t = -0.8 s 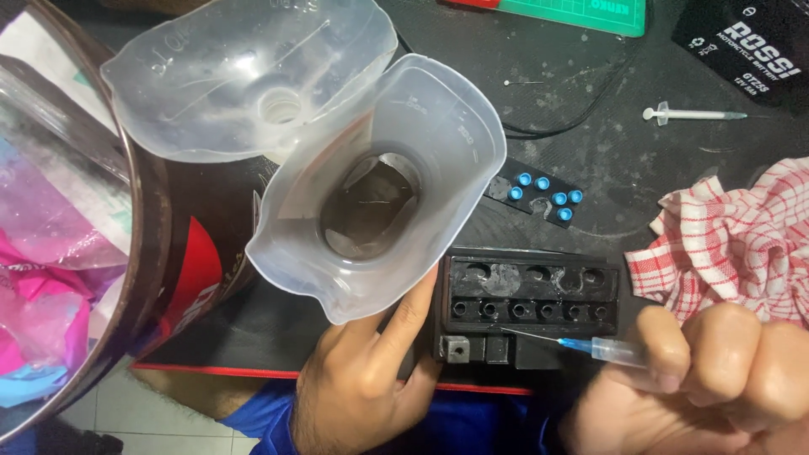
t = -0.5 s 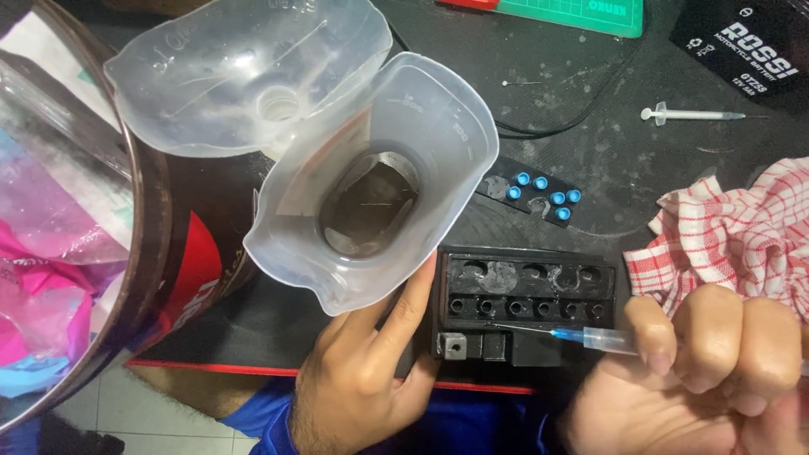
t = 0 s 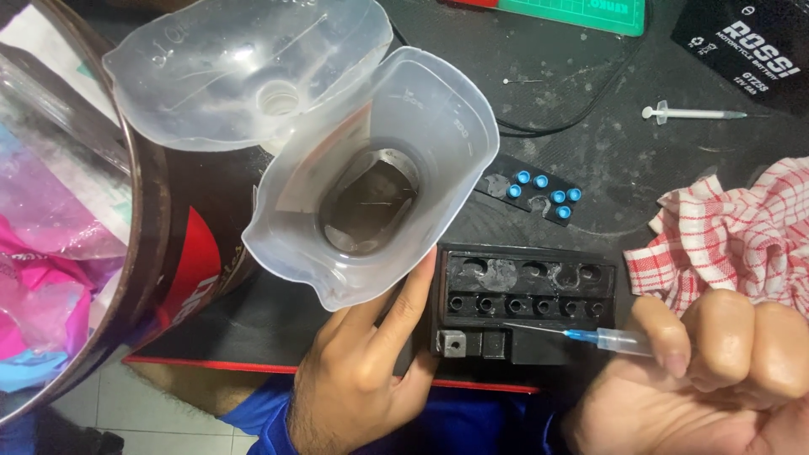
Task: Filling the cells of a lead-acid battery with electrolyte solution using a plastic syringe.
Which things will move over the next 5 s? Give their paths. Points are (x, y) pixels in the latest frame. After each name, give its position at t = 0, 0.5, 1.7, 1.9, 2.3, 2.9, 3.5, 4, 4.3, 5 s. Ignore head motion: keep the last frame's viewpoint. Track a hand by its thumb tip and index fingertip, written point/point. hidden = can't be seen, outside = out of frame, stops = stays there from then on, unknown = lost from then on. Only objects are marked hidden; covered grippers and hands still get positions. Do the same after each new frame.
clear plastic syringe with blue needle hub: (629, 343) (625, 342) (612, 338) (622, 339) (714, 351) (682, 340) (672, 331) (682, 324) stops
left hand: (414, 334)/(430, 257) (415, 338)/(428, 256) (412, 336)/(428, 254) (411, 335)/(427, 254) (411, 325)/(432, 249) (404, 311)/(431, 245) (402, 327)/(426, 248) (423, 318)/(427, 246) stops
right hand: outside/(776, 406) outside/(765, 405) outside/(745, 401) outside/(763, 398) outside outside outside/(808, 423) outside/(806, 402) outside/(803, 388) outside

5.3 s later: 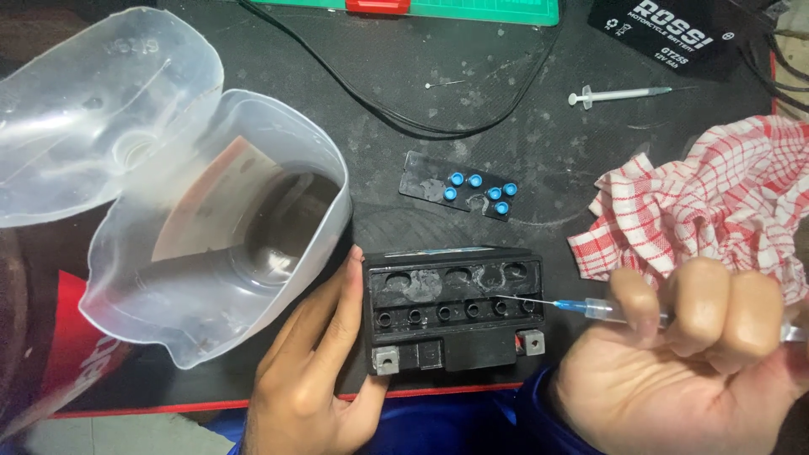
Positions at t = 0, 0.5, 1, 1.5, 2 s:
clear plastic syringe with blue needle hub: (618, 311) (619, 319) (651, 350) (565, 327) (528, 322)
right hand: (802, 349)/(735, 374) outside/(753, 397) (786, 432)/outside (734, 392)/(712, 396) (698, 387)/(718, 411)

